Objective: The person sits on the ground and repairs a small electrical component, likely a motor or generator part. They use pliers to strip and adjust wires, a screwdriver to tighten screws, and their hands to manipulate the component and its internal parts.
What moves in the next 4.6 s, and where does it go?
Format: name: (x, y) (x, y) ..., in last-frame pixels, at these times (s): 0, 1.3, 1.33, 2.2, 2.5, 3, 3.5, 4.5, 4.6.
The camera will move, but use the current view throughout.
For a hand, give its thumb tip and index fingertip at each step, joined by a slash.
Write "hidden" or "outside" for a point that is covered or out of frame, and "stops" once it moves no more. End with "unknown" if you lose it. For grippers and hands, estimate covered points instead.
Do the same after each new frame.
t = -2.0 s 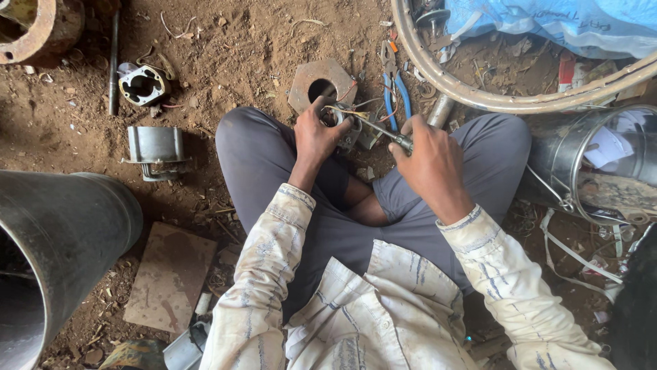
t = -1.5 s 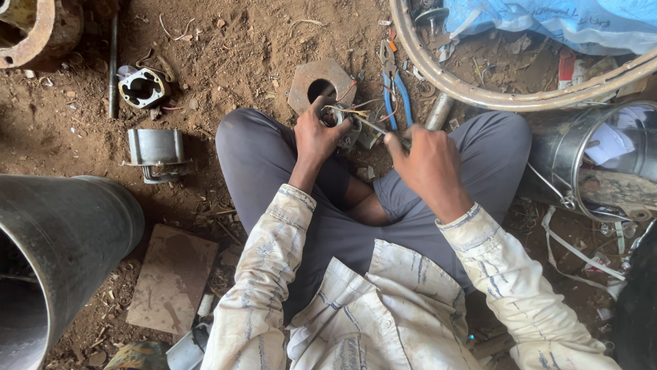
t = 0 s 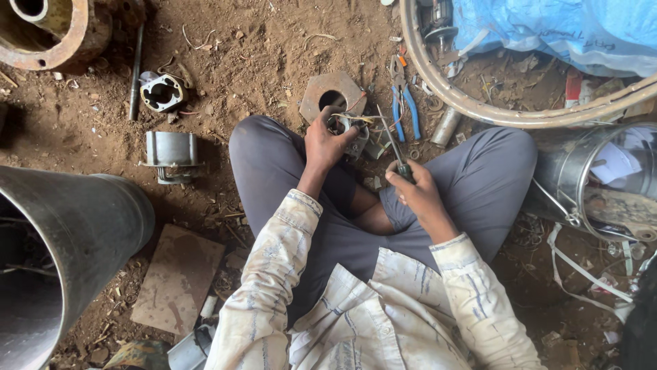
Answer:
green-handled screwdriver: (396, 152) (370, 176) (370, 176) (387, 166) (394, 156) (401, 161) (411, 136) (385, 143) (380, 145)
small electric motor with wires: (347, 132) (359, 139) (358, 139) (371, 132) (371, 134) (377, 134) (371, 139) stops
left hand: (355, 129)/(339, 111) (347, 123)/(347, 113) (347, 123)/(347, 113) (373, 162)/(366, 104) (376, 159)/(362, 105) (379, 152)/(360, 103) (368, 148)/(364, 107) (375, 163)/(374, 123) (373, 162)/(376, 121)
right hand: (388, 176)/(390, 176) (368, 154)/(367, 154) (368, 155)/(367, 154) (383, 151)/(379, 152) (379, 151)/(378, 151) (379, 163)/(387, 165) (395, 147)/(401, 155) (381, 154)/(386, 143) (377, 162)/(386, 145)

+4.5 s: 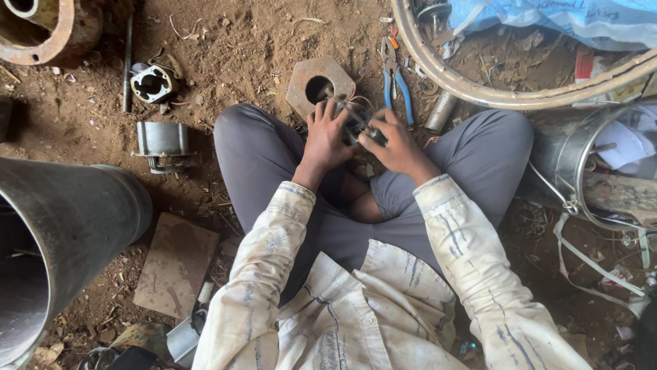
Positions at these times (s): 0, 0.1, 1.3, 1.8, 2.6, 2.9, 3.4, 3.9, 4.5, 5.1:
green-handled screwdriver: (365, 126) (360, 129) (378, 112) (367, 116) (357, 116) (379, 103) (395, 98) (414, 87) (407, 70) (399, 50)
small electric motor with wires: (354, 125) (355, 123) (358, 121) (360, 126) (359, 110) (356, 115) (363, 113) (346, 116) (345, 123) (346, 112)
metal motor end bracket: hidden hidden hidden hidden hidden hidden hidden (336, 107) (324, 104) (416, 61)
left hand: (358, 147)/(354, 106) (356, 146)/(356, 104) (355, 141)/(356, 101) (358, 140)/(368, 101) (358, 135)/(358, 96) (365, 143)/(358, 106) (350, 119)/(351, 103) (342, 116)/(343, 110) (336, 113)/(326, 85) (355, 130)/(332, 101)
right hand: (361, 138)/(367, 126) (357, 146)/(368, 129) (369, 125)/(375, 126) (361, 136)/(379, 132) (357, 134)/(368, 132) (368, 122)/(377, 119) (371, 123)/(379, 109) (407, 97)/(412, 87) (418, 45)/(428, 20) (401, 73)/(394, 71)

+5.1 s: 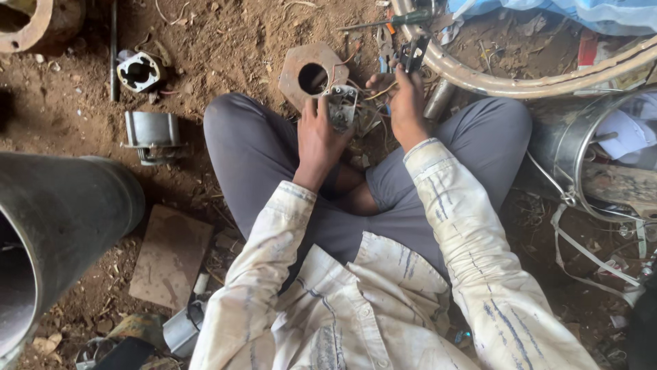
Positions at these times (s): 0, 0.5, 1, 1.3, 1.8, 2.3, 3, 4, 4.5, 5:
small electric motor with wires: (342, 107) (347, 132) (339, 125) (317, 97) (347, 109) (337, 105) (353, 120) (341, 137) stops
left hand: (352, 125)/(327, 95) (345, 107)/(318, 93) (349, 124)/(325, 95) (325, 102)/(317, 86) (366, 115)/(339, 84) (347, 101)/(333, 91) (332, 141)/(363, 108) (315, 113)/(321, 105) (344, 116)/(326, 113) (340, 121)/(332, 111)
right hand: (398, 66)/(390, 64) (358, 125)/(365, 112) (353, 132)/(354, 121) (373, 125)/(399, 99) (352, 118)/(362, 112) (351, 125)/(353, 115) (370, 100)/(364, 96) (372, 127)/(400, 97) (356, 113)/(349, 113) (351, 122)/(353, 115)

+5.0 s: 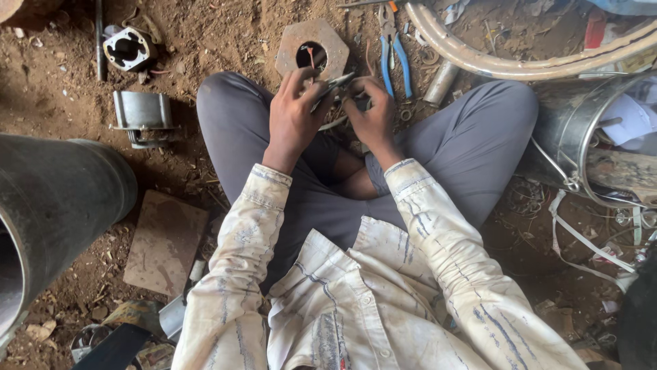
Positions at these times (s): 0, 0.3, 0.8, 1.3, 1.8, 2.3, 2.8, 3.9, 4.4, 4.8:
blue-handled pliers: (391, 49) (391, 49) (391, 49) (396, 51) (363, 124) (340, 124) (346, 124) (340, 120) (337, 128) (332, 126)
black brush holder plate: (335, 83) (335, 85) (320, 73) (318, 67) (317, 64) (319, 65) (323, 69) (305, 84) stops
left hand: (332, 94)/(324, 83) (331, 91)/(325, 81) (319, 80)/(315, 71) (318, 81)/(313, 69) (314, 78)/(309, 66) (317, 81)/(314, 68) (319, 83)/(316, 71) (303, 73)/(299, 84) (299, 64)/(301, 74) (306, 68)/(302, 82)
right hand: (345, 96)/(347, 89) (341, 95)/(344, 92) (382, 64)/(404, 47) (400, 50)/(391, 58) (367, 147)/(346, 116) (343, 151)/(326, 131) (340, 134)/(332, 137) (344, 154)/(352, 111) (337, 154)/(342, 138) (347, 158)/(357, 111)

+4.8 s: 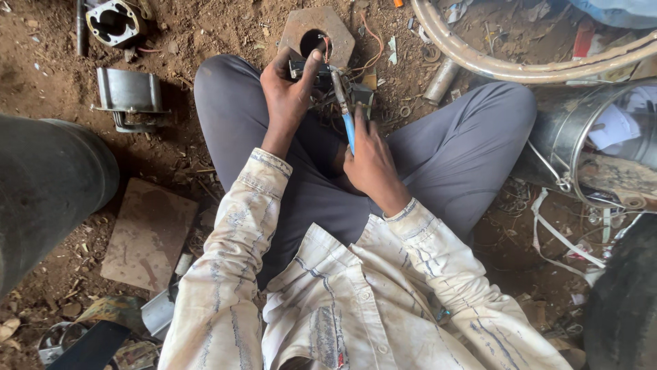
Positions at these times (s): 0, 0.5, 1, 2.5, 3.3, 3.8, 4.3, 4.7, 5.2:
blue-handled pliers: (346, 116) (350, 120) (366, 117) (341, 132) (336, 133) (337, 140) (342, 140) (349, 145) (355, 129)
small electric motor with wires: (347, 98) (347, 98) (326, 75) (333, 76) (337, 77) (338, 76) (343, 77) (350, 89) (337, 75)
left hand: (316, 53)/(310, 68) (316, 54)/(316, 63) (288, 46)/(300, 51) (300, 48)/(309, 55) (298, 51)/(305, 54) (296, 50)/(302, 47) (313, 44)/(312, 51) (351, 76)/(337, 69) (301, 39)/(308, 48)
right hand: (351, 150)/(363, 102) (345, 145)/(355, 123) (379, 138)/(359, 122) (346, 158)/(334, 144) (333, 154)/(341, 130) (339, 160)/(328, 153) (338, 165)/(337, 149) (360, 160)/(348, 156) (350, 159)/(321, 140)

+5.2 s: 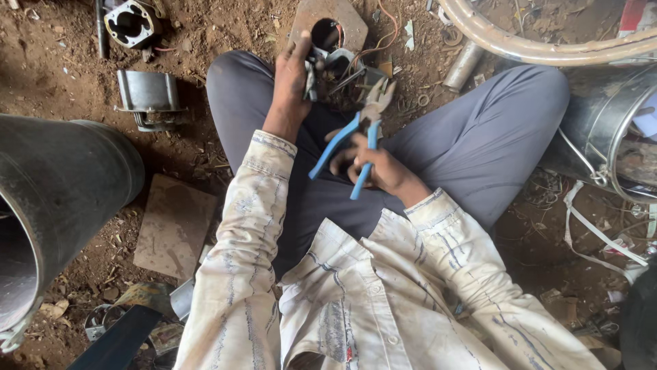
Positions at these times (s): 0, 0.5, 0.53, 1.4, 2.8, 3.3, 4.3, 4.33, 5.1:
blue-handled pliers: (363, 127) (368, 116) (368, 116) (366, 119) (364, 123) (346, 132) (358, 126) (359, 126) (354, 138)
black brush holder plate: (311, 78) (316, 79) (316, 79) (304, 37) (306, 56) (318, 68) (324, 75) (325, 76) (318, 87)
left hand: (306, 35)/(313, 44) (312, 43)/(316, 41) (311, 43)/(313, 38) (308, 58)/(260, 8) (309, 57)/(301, 42) (315, 74)/(319, 53) (328, 95)/(323, 68) (328, 95)/(323, 68) (321, 82)/(317, 80)
right hand: (359, 159)/(330, 139) (357, 155)/(343, 119) (357, 155)/(343, 118) (360, 149)/(344, 121) (358, 152)/(343, 126) (347, 156)/(335, 151) (353, 143)/(350, 146) (352, 143)/(350, 147) (343, 158)/(360, 150)

